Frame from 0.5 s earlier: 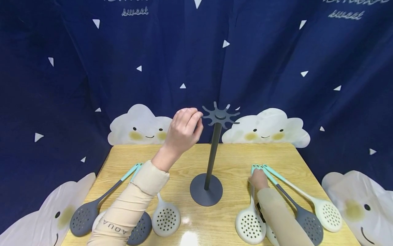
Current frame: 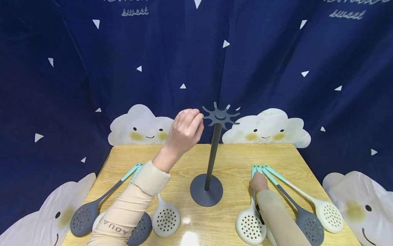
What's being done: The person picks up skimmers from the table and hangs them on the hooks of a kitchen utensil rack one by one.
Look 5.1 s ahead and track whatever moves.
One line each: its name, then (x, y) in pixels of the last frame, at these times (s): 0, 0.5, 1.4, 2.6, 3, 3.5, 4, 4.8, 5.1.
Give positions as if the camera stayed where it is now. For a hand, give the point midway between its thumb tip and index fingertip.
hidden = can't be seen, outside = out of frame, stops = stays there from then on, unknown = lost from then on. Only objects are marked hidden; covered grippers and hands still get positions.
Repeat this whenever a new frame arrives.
white skimmer with mint handle: (252, 210) (252, 210) (255, 198) (249, 168) (246, 160) (244, 157) (243, 158) (234, 157) (230, 157)
right hand: (255, 182) (254, 182) (258, 162) (250, 137) (247, 135) (244, 134) (242, 134) (235, 136) (232, 137)

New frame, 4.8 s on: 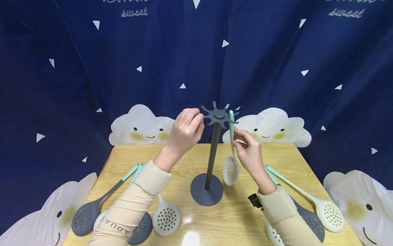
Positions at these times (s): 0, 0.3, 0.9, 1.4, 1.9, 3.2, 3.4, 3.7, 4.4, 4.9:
white skimmer with mint handle: (233, 156) (229, 157) (225, 157) stops
right hand: (234, 135) (231, 136) (229, 137) (230, 136) (232, 136) (266, 174) (266, 177) (267, 180) (266, 179) (265, 171)

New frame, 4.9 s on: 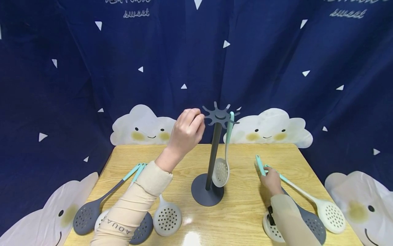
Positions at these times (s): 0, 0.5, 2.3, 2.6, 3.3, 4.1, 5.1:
white skimmer with mint handle: (268, 216) (265, 199) (249, 171) (247, 171) (243, 171) (238, 172) (230, 169)
right hand: (266, 172) (260, 161) (250, 144) (248, 146) (242, 148) (236, 147) (231, 148)

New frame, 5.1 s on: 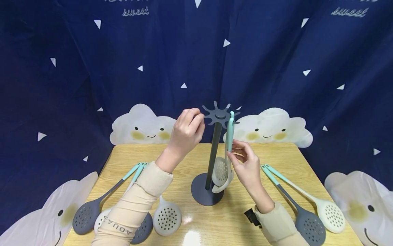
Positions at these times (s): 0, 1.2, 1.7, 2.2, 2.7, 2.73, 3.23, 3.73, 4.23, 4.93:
dark gray skimmer with mint handle: (302, 210) (302, 210) (302, 210) (302, 210) (302, 210) (302, 210) (305, 211) (304, 211) (304, 209) (267, 162)
right hand: (231, 148) (251, 147) (264, 156) (275, 174) (277, 179) (277, 179) (276, 181) (277, 181) (276, 174) (267, 156)

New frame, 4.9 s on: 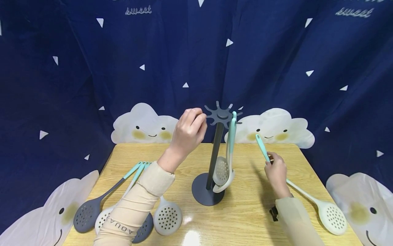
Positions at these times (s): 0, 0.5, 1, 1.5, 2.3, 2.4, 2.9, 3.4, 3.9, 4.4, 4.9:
dark gray skimmer with mint handle: (270, 163) (270, 196) (266, 192) (255, 189) (238, 191) (237, 190) (232, 188) (227, 185) (225, 180) (224, 178) (225, 172)
right hand: (269, 157) (263, 152) (261, 151) (252, 156) (235, 159) (234, 159) (229, 156) (226, 154) (225, 153) (225, 153) (239, 153)

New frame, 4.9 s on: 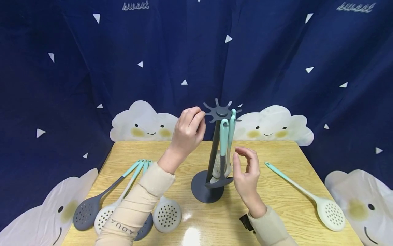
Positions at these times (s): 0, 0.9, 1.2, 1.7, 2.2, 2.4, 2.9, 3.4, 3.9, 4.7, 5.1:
left hand: (204, 116) (203, 155) (203, 170) (204, 178) (204, 178) (204, 178) (203, 179) (203, 182) (205, 185) (205, 186) (202, 181)
right hand: (238, 151) (234, 175) (220, 184) (212, 191) (211, 191) (211, 190) (212, 190) (213, 190) (215, 191) stops

